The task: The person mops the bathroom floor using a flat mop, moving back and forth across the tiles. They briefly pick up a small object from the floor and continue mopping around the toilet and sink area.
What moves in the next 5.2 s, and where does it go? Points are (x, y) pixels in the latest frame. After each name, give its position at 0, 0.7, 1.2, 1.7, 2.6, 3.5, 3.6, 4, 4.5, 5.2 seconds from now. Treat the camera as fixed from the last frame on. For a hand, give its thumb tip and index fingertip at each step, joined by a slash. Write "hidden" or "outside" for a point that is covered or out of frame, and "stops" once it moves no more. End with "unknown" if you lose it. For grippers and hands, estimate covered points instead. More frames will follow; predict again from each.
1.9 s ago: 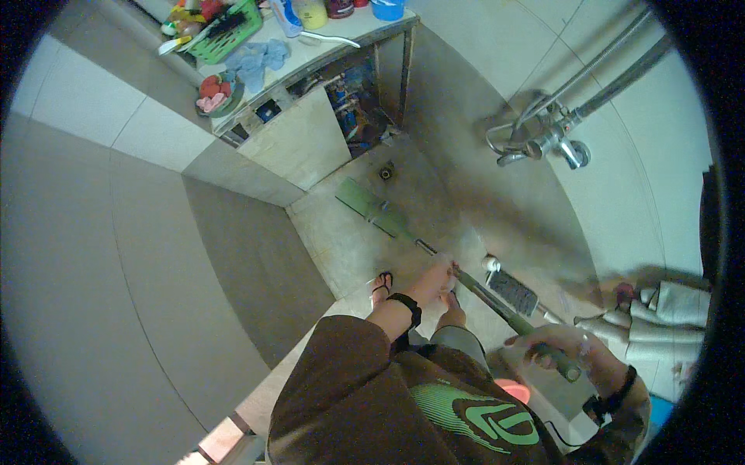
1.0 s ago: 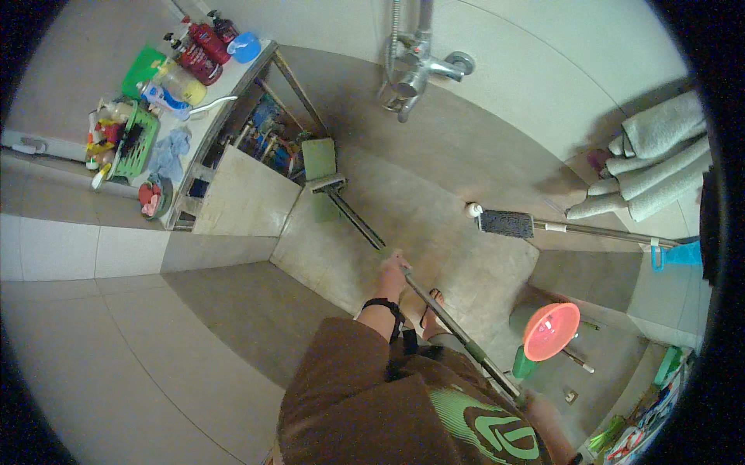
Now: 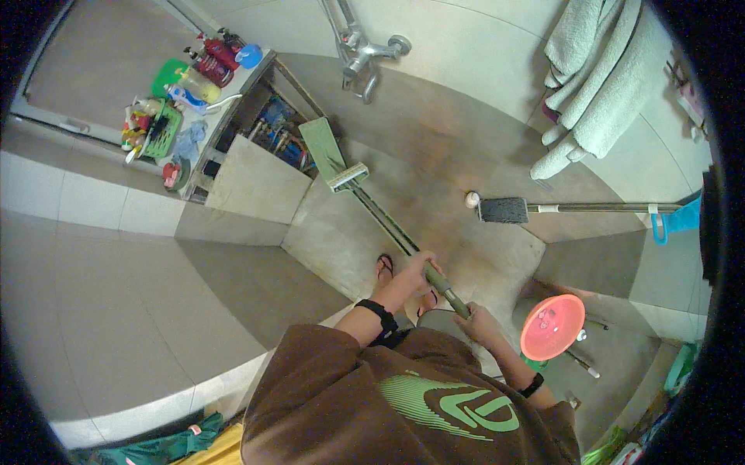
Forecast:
green flat mop: (402, 238) (407, 245) (399, 246) (382, 228) (382, 220) (392, 230) (393, 228) (376, 216) (392, 225) (454, 243)
left hand: (434, 256)/(431, 263) (439, 290)/(443, 276) (427, 272)/(428, 274) (401, 238)/(402, 241) (403, 231)/(400, 238) (395, 217)/(393, 220) (407, 227)/(405, 231) (371, 216)/(372, 201) (395, 222)/(394, 219) (500, 242)/(493, 223)
right hand: (456, 317)/(466, 314) (468, 324)/(479, 319) (439, 310)/(454, 311) (448, 310)/(466, 317) (418, 270)/(434, 269) (440, 300)/(458, 302) (426, 277)/(431, 278) (487, 329)/(492, 325) (466, 313)/(484, 280) (584, 245)/(562, 230)

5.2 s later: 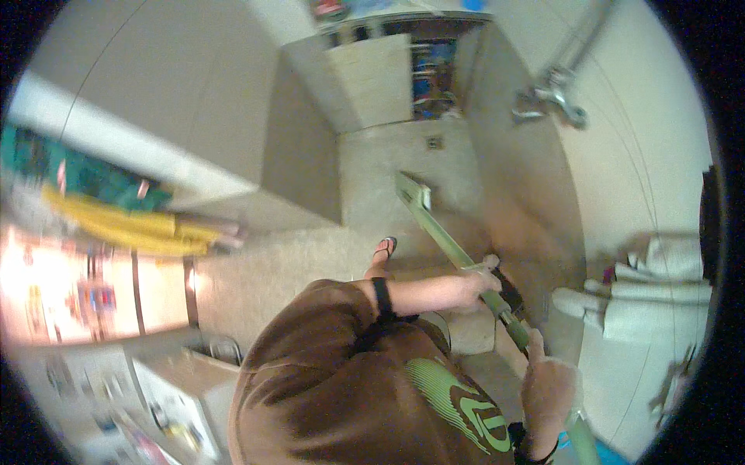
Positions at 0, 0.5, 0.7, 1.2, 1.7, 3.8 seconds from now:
green flat mop: (468, 267) (400, 306) (364, 317) (303, 335) (266, 327) (173, 290)
left hand: (489, 304)/(499, 288) (451, 316)/(448, 305) (398, 322)/(394, 314) (335, 317)/(334, 317) (292, 310)/(293, 310) (198, 284)/(200, 285)
right hand: (539, 370)/(539, 343) (477, 348)/(468, 323) (428, 348)/(416, 326) (355, 379)/(350, 354) (288, 368)/(276, 342) (155, 313)/(158, 298)

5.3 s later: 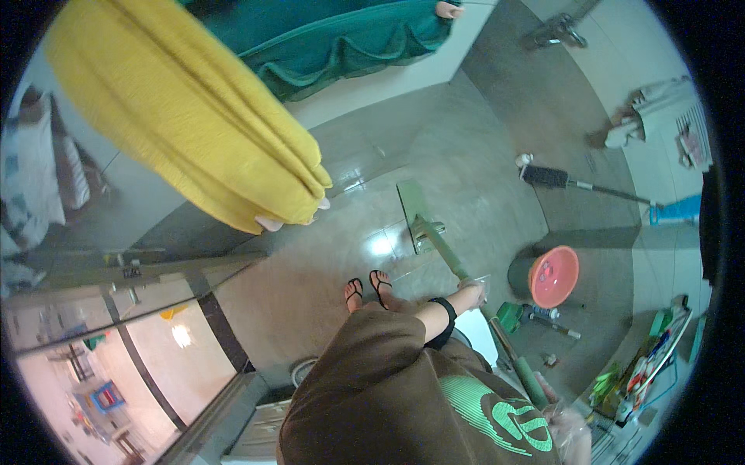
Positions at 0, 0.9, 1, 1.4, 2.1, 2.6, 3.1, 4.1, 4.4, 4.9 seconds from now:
green flat mop: (470, 286) (423, 320) (428, 323) (455, 339) (422, 348) (339, 375) (384, 348) (485, 316) (528, 342) (522, 345)
left hand: (479, 284)/(481, 288) (403, 301)/(400, 308) (406, 308)/(401, 313) (425, 328)/(419, 330) (400, 347)/(398, 346) (323, 376)/(317, 375) (375, 349)/(365, 352) (458, 311)/(451, 315) (487, 343)/(489, 343) (504, 351)/(499, 353)
right hand: (542, 419)/(540, 381) (516, 426)/(499, 394) (521, 428)/(503, 398) (534, 450)/(518, 425) outside outside outside/(323, 455) (469, 444)/(494, 423) (527, 455)/(538, 436) (531, 456)/(541, 434)

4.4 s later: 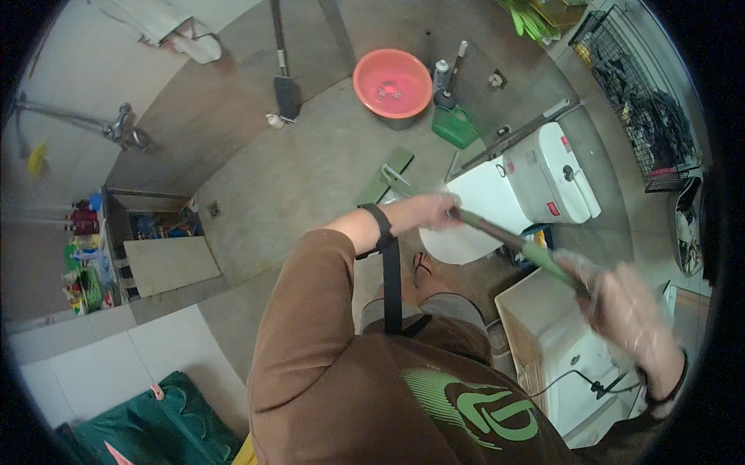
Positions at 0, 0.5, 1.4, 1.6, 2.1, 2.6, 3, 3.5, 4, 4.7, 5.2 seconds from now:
green flat mop: (445, 209) (457, 191) (254, 190) (242, 231) (230, 216) (301, 162) (337, 99) (281, 101) (190, 170) (157, 212) (203, 206)
left hand: (455, 224)/(456, 218) (472, 187)/(474, 191) (276, 193)/(276, 188) (263, 235)/(261, 233) (256, 213)/(257, 214) (340, 154)/(340, 156) (357, 98)/(358, 97) (301, 98)/(302, 95) (218, 170)/(220, 170) (204, 204)/(201, 204) (250, 204)/(248, 205)
right hand: (588, 303)/(573, 265) (607, 258)/(582, 226) (308, 148)/(308, 144) (269, 247)/(257, 231) (248, 229)/(244, 210) (311, 170)/(311, 144) (433, 13)/(425, 0) outside (173, 117)/(169, 114) (108, 168)/(107, 168) (161, 144)/(160, 133)

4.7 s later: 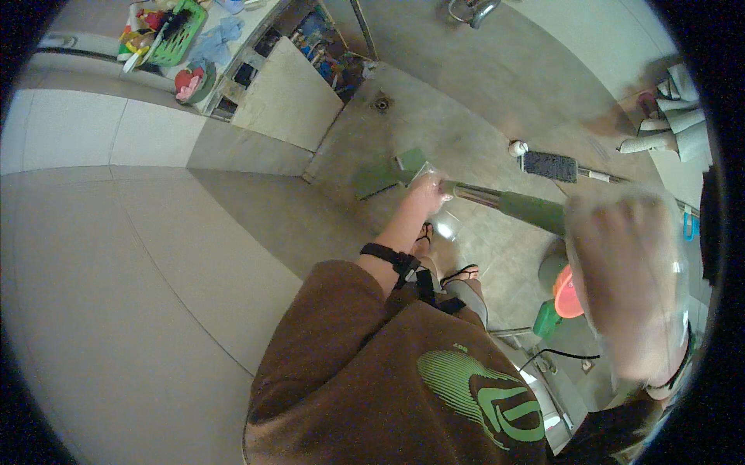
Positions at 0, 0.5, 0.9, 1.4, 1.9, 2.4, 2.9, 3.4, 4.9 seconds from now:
green flat mop: (440, 186) (448, 203) (435, 213) (422, 229) (438, 215) (448, 195) (525, 269) (514, 384) (501, 424)
left hand: (449, 196)/(444, 185) (450, 213)/(446, 207) (440, 224)/(439, 221) (421, 215)/(426, 223) (431, 204)/(433, 211) (441, 176)/(440, 181) (496, 247)/(493, 251) (496, 341)/(494, 345) (502, 374)/(496, 375)
right hand: (596, 242)/(594, 223) (581, 257)/(594, 245) (537, 284)/(555, 276) (516, 325)/(521, 324) (507, 331)/(512, 343) (504, 323)/(515, 323) (571, 428)/(590, 416) outside outside

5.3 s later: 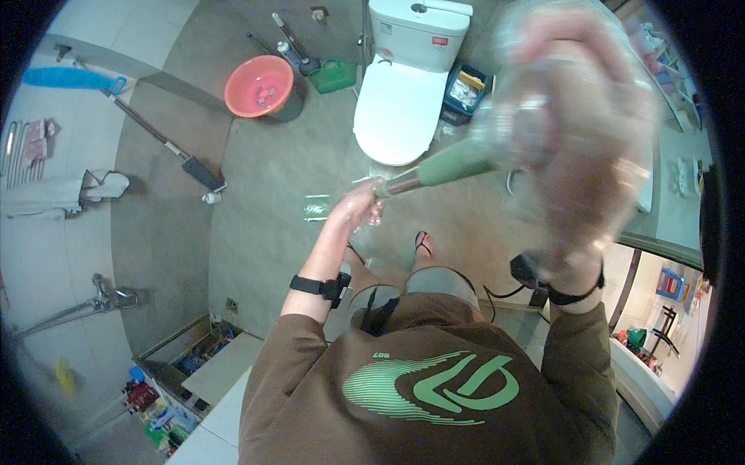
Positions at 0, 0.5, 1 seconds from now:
green flat mop: (375, 192) (503, 220) (467, 207)
left hand: (380, 183)/(384, 191) (511, 205)/(508, 213) (483, 186)/(484, 198)
right hand: (552, 62)/(522, 81) (683, 230)/(676, 228) (664, 212)/(656, 214)

